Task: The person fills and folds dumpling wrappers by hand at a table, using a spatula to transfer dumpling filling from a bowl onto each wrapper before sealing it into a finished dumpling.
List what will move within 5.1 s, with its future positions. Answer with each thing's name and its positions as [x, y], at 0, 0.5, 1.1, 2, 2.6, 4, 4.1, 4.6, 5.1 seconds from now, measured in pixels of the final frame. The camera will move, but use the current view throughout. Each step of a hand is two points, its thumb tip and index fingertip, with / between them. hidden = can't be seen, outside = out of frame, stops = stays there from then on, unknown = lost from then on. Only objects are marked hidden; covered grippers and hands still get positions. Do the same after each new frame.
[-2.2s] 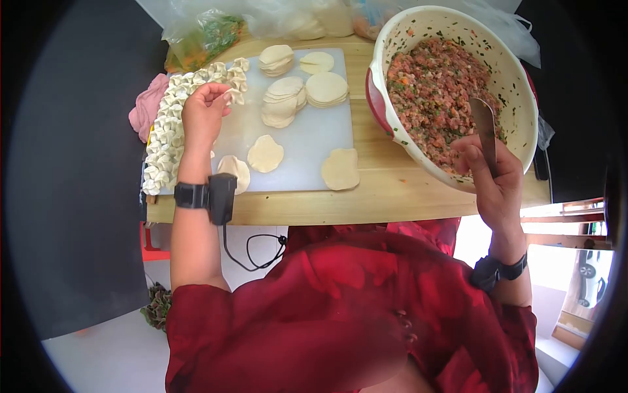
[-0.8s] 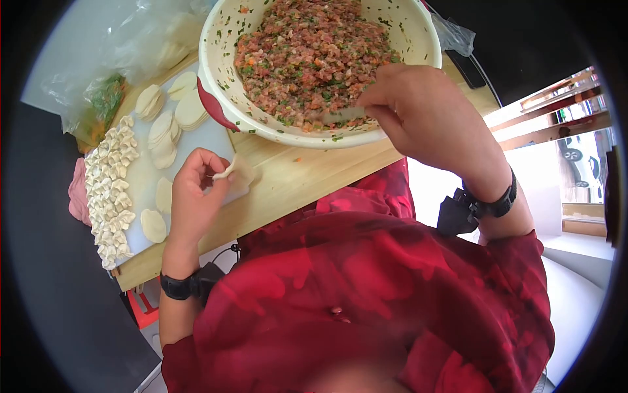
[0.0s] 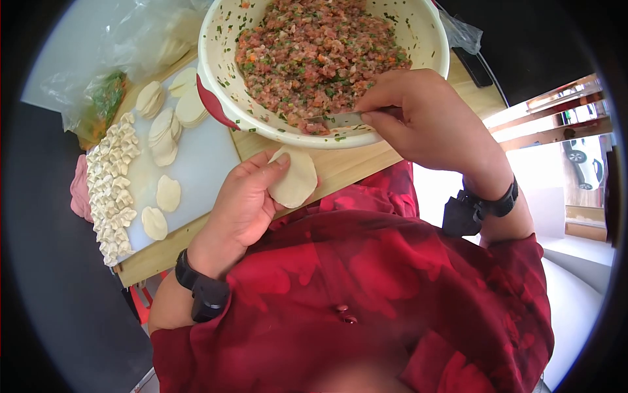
metal filling spatula: [345, 120] [327, 158] [327, 135] [335, 144] [326, 126] [326, 125] [322, 119] [310, 48] [289, 82]
round dumpling wrapper: [293, 177] [299, 175] [294, 170] [292, 171] [290, 172] [255, 141] [255, 137] [263, 134] [253, 136]
left hand: [280, 155]/[296, 152] [268, 150]/[296, 142] [262, 150]/[292, 142] unknown
right hand: [378, 112]/[374, 113] [383, 149]/[358, 142] [384, 145]/[363, 134] [395, 147]/[370, 135] [373, 127]/[366, 127] [379, 140]/[352, 125] [368, 147]/[347, 126] [300, 115]/[310, 111] [296, 127]/[309, 109]

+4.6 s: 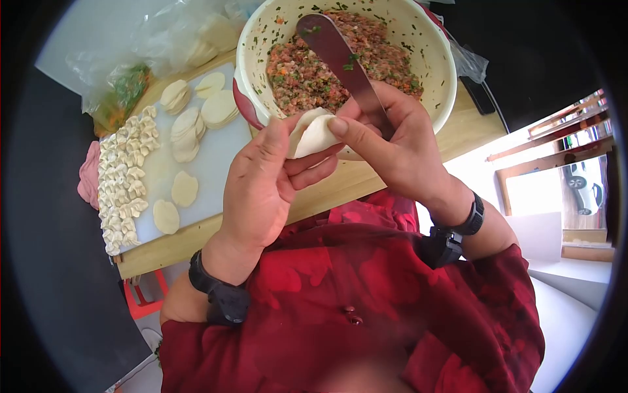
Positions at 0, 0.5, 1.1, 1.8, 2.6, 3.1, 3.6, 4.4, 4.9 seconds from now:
metal filling spatula: [348, 71] [326, 97] [303, 123] [292, 124] [382, 72] [364, 97] [358, 129] [334, 153] [343, 120]
round dumpling wrapper: [314, 134] [308, 135] [299, 136] [290, 142] [149, 156] hidden hidden hidden hidden
round dumpling wrapper: [185, 189] [185, 189] [185, 189] [185, 189] [185, 189] [188, 191] [226, 181] [302, 167] [295, 173]
left hand: [277, 125]/[311, 113] [295, 133]/[306, 115] [292, 146]/[290, 125] [277, 149]/[276, 145] [142, 159]/[138, 155] [185, 183]/[177, 176] [223, 177]/[216, 167] [273, 156]/[297, 149] [269, 167]/[289, 156]
right hand: [335, 126]/[342, 123] [329, 136]/[340, 122] [317, 136]/[319, 126] [307, 144]/[299, 143] [369, 104]/[359, 103] [393, 103]/[388, 96] [384, 128]/[382, 130] [381, 154]/[363, 142] [380, 125]/[367, 118]

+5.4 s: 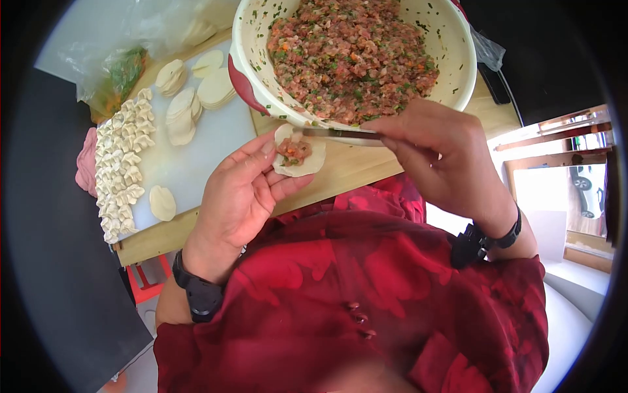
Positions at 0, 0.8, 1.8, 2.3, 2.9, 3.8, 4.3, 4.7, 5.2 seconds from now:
metal filling spatula: [348, 134] [354, 126] [339, 110] [344, 46] [327, 79] [295, 113] [411, 71] [425, 71] [420, 69]
round dumpling wrapper: [298, 152] [304, 154] [316, 138] [319, 129] [318, 114] [301, 123] [179, 131] [140, 169] [140, 158]
left hand: [266, 146]/[289, 132] [271, 150]/[297, 137] [263, 119]/[302, 98] [342, 144]/[332, 93] [290, 108]/[308, 94] [283, 115]/[286, 113] [170, 138]/[166, 132] [133, 171]/[132, 167] [134, 173]/[128, 160]
right hand: [401, 139]/[382, 124] [403, 141]/[385, 126] [360, 154]/[358, 131] [335, 112]/[341, 111] [326, 132]/[342, 104] [328, 117]/[316, 114] [364, 98]/[340, 88] [385, 93]/[371, 90] [391, 96]/[383, 86]

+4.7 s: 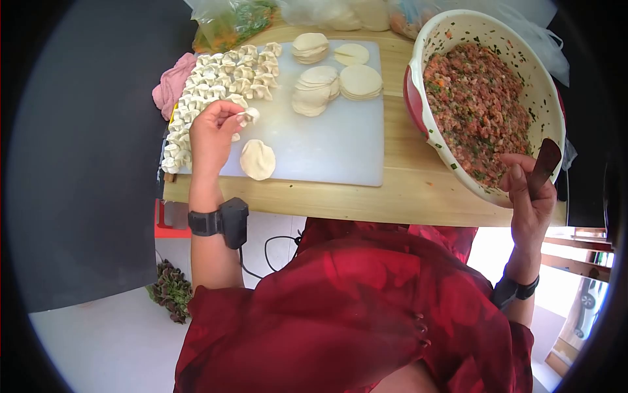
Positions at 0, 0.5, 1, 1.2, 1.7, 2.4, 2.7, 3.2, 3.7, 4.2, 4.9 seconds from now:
metal filling spatula: [543, 167] [538, 162] [496, 154] [494, 154] [485, 149] [493, 177] [492, 180] [482, 186] [503, 174] [508, 164] [516, 156]
round dumpling wrapper: [249, 116] [257, 105] hidden hidden hidden hidden hidden hidden hidden hidden hidden
round dumpling wrapper: [257, 159] [257, 159] [264, 160] [315, 146] [410, 171] [431, 188] [435, 185] [426, 187] [468, 158] [480, 161] [487, 144]
left hand: [239, 114]/[240, 110] [243, 116]/[243, 100] [262, 152]/[257, 146] [306, 147]/[300, 137] [403, 153]/[407, 155] [426, 165]/[434, 169] [427, 160]/[437, 165] [412, 162]/[427, 163] [457, 130]/[469, 133] [469, 125]/[478, 124] [466, 112]/[481, 112]
right hand: [515, 168]/[505, 160] [515, 171]/[510, 161] [517, 167]/[512, 158] [515, 162]/[512, 157] [504, 160]/[501, 156] [511, 182]/[506, 178] [512, 194]/[507, 187] [511, 207]/[507, 198] [527, 199]/[529, 188] [532, 190]/[533, 178] [534, 182]/[537, 171]

